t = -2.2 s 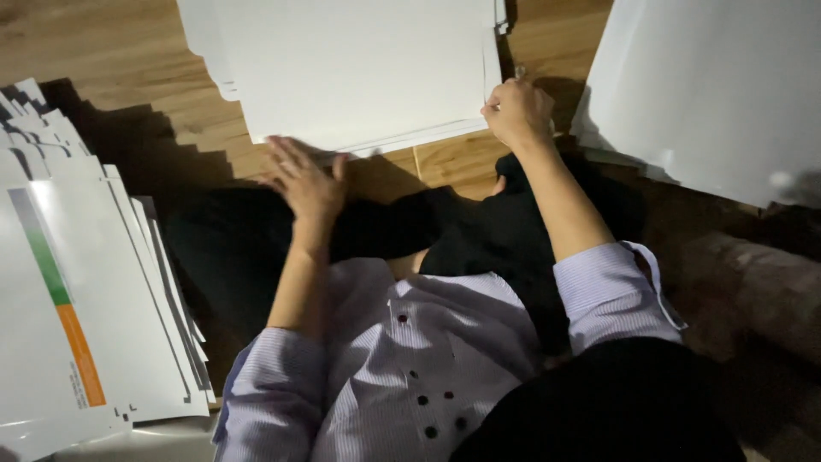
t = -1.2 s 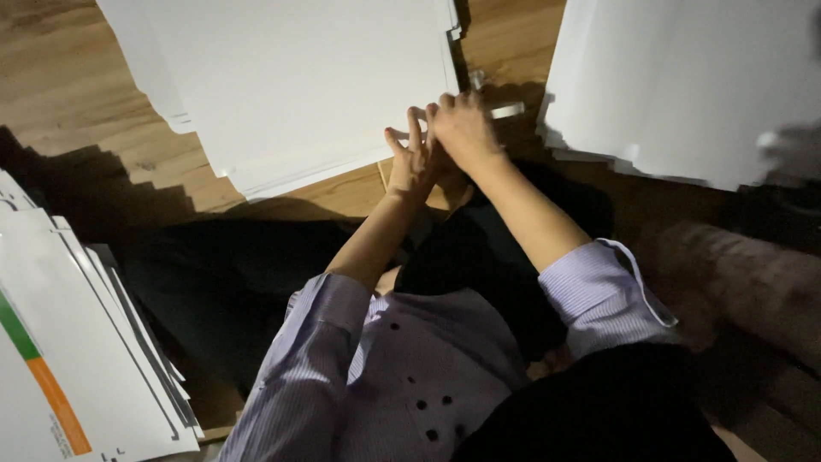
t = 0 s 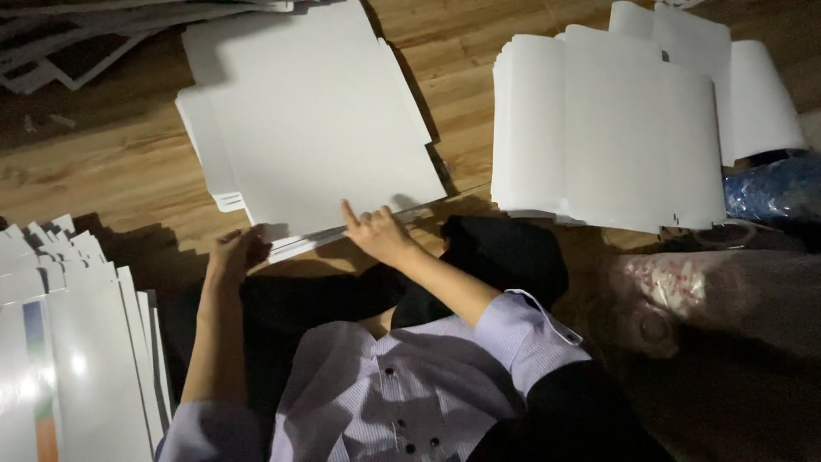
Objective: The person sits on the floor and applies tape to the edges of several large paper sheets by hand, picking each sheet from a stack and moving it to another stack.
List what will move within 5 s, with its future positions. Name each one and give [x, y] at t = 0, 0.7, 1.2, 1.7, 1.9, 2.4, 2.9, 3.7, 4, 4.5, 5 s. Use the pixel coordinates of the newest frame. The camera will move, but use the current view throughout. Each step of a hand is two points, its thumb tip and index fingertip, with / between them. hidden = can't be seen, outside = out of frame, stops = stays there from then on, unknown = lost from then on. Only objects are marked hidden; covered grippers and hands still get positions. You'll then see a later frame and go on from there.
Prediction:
roll of white tape: hidden [372, 211] [400, 235] [386, 248] [366, 258] [311, 273] [309, 274] [308, 274] [303, 272] [337, 253] [428, 223]
large printed paper sheet: [314, 122] [208, 129] [153, 247] [93, 374] stops
left hand: [261, 227]/[260, 235] [236, 229]/[281, 210] unknown
right hand: [348, 233]/[341, 204] [348, 122]/[368, 165] [365, 201]/[379, 204] [365, 230]/[366, 229] [344, 244]/[346, 245] [288, 253]/[285, 254] [290, 251]/[286, 254] [290, 251]/[286, 255] [291, 249]/[289, 253] [301, 253]/[290, 224] [397, 218]/[400, 218]

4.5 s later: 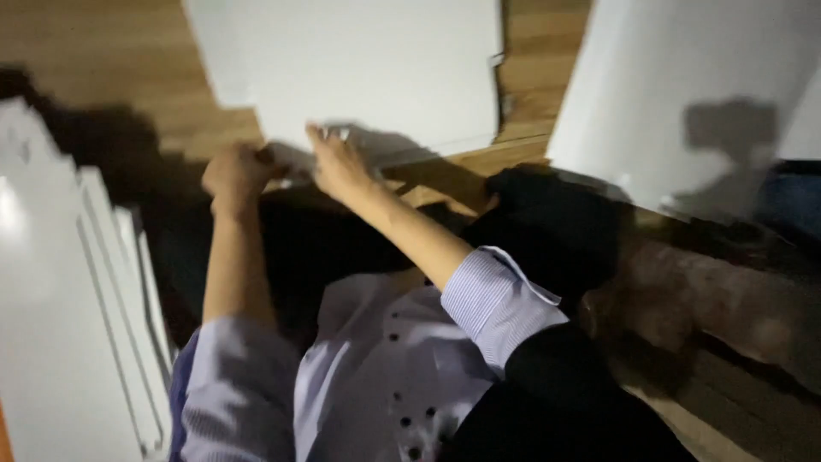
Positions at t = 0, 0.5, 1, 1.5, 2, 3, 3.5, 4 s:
roll of white tape: [363, 173] [497, 167] [538, 145] [519, 154] [513, 159] [498, 159] [530, 166] [532, 175]
left hand: [279, 160]/[255, 167] [292, 181]/[265, 178] [285, 172]/[257, 170] [279, 177]/[254, 173] [276, 176]/[249, 174] [352, 181]/[285, 158] [464, 175]/[478, 138] [389, 142]/[400, 124]
right hand: [318, 165]/[308, 124] [463, 153]/[464, 152] [509, 127]/[501, 131] [497, 132]/[502, 132] [494, 135]/[500, 137] [485, 129]/[487, 134] [485, 138]/[484, 139] [514, 117]/[543, 128]

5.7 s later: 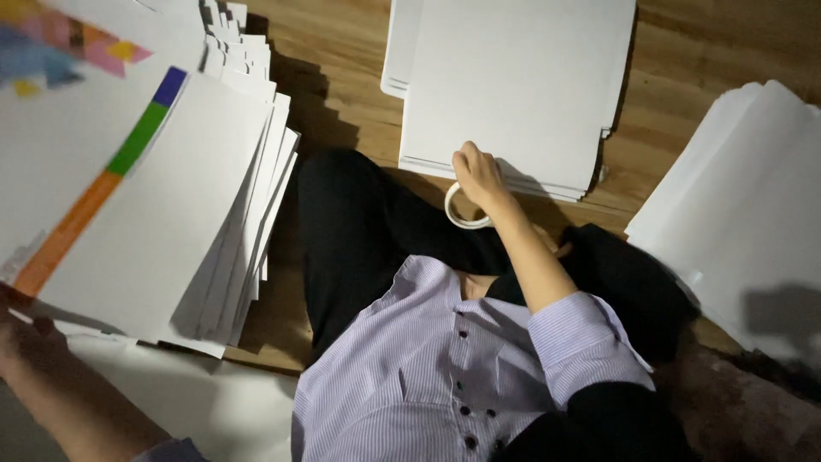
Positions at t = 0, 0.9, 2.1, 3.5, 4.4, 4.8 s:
roll of white tape: [470, 205] [438, 212] [427, 206] [613, 227] [607, 231] [591, 223]
large printed paper sheet: [115, 180] [141, 218] stops
left hand: [3, 289]/outside [233, 230]/[166, 227] [404, 174]/[394, 167] [402, 179]/[387, 168] [399, 173]/[380, 159] [505, 234]/[515, 186]
right hand: [459, 153]/[465, 167] [422, 181]/[426, 181] [431, 179]/[422, 170] [598, 204]/[601, 206] [593, 199]/[594, 205] [580, 188]/[581, 190]

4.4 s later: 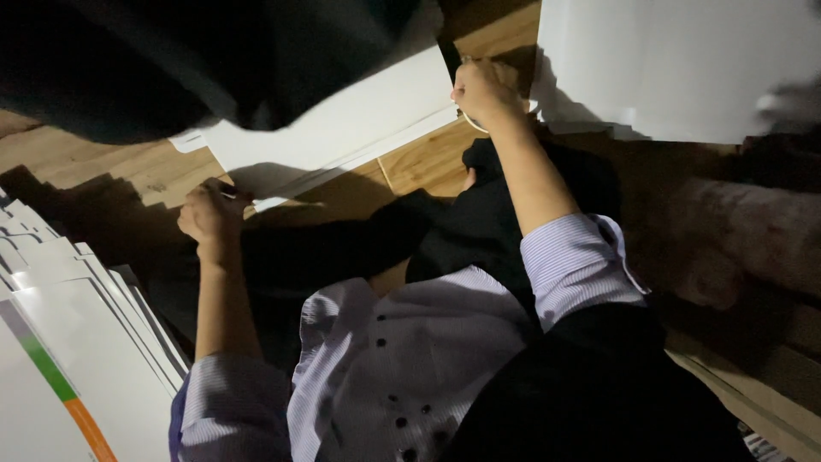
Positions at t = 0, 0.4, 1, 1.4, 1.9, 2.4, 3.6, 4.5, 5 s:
roll of white tape: [488, 115] [472, 114] [458, 120] [470, 128] [488, 141] hidden [241, 273] [337, 248] [318, 225]
large printed paper sheet: [340, 122] [340, 122] [340, 122] [340, 122] [340, 122] [340, 122] outside [29, 401] [91, 392]
left hand: [253, 193]/[226, 193] [391, 185]/[361, 136] [371, 146]/[356, 121] [434, 171]/[427, 121] [380, 147]/[365, 105] [333, 141]/[328, 118] [235, 204]/[276, 169] outside [62, 388]/[11, 403]
right hand: [452, 91]/[458, 96] [436, 86]/[442, 84] [438, 98]/[442, 102] [438, 121]/[439, 119] [461, 87]/[474, 121] [384, 111]/[404, 67] [155, 201]/[171, 239] [304, 228]/[311, 235] [285, 207]/[285, 204]

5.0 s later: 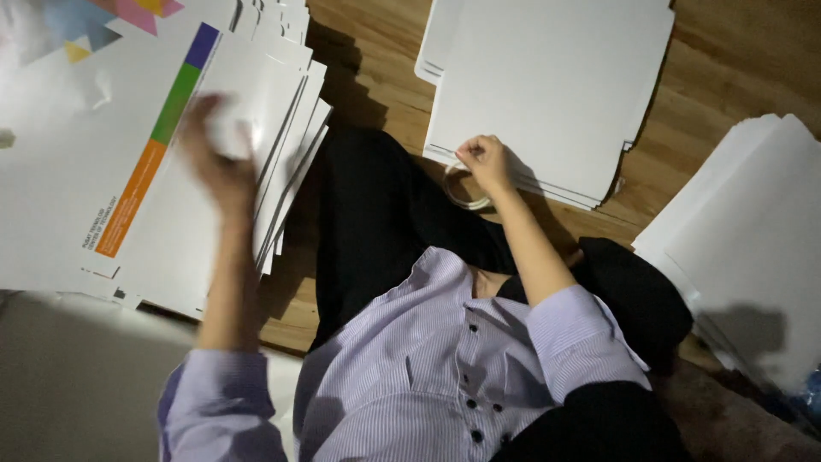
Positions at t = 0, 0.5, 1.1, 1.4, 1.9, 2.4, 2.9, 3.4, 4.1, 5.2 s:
roll of white tape: [467, 186] [454, 181] [452, 178] [449, 178] [497, 181] [647, 224] [633, 222] [617, 230] [614, 229] [603, 225]
left hand: [240, 131]/[211, 105] [410, 160]/[405, 149] [414, 139]/[408, 138] [424, 137]/[417, 130] [430, 149]/[411, 135] [432, 154]/[412, 141] [429, 153]/[410, 143] [428, 155]/[409, 146] [428, 152]/[409, 141] [550, 216]/[570, 197]
right hand: [457, 155]/[461, 153] [448, 148]/[450, 146] [442, 145]/[444, 144] [449, 145]/[446, 142] [469, 152]/[481, 142] [627, 200]/[629, 202] [620, 203]/[620, 205] [613, 204]/[613, 208] [609, 200]/[612, 205] [594, 196]/[595, 196]

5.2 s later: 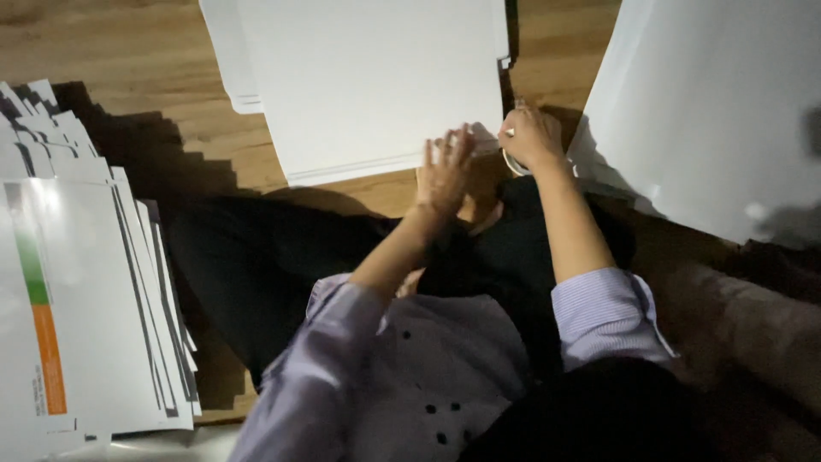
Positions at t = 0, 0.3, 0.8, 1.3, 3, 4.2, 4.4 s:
roll of white tape: [523, 158] [543, 149] [541, 141] [534, 119] hidden hidden hidden
large printed paper sheet: [372, 74] [372, 74] [372, 74] [372, 74] outside [396, 8] [406, 10]
left hand: [461, 175]/[472, 147] [470, 165]/[477, 137] [477, 151]/[473, 122] [465, 162]/[471, 132] [335, 110]/[322, 112] [325, 114]/[337, 119] [356, 95]/[338, 90]
right hand: [500, 133]/[504, 130] [492, 141]/[497, 138] [492, 128]/[498, 137] [494, 127]/[492, 125] [497, 99]/[537, 76] [532, 111]/[536, 90] [453, 164]/[484, 118]

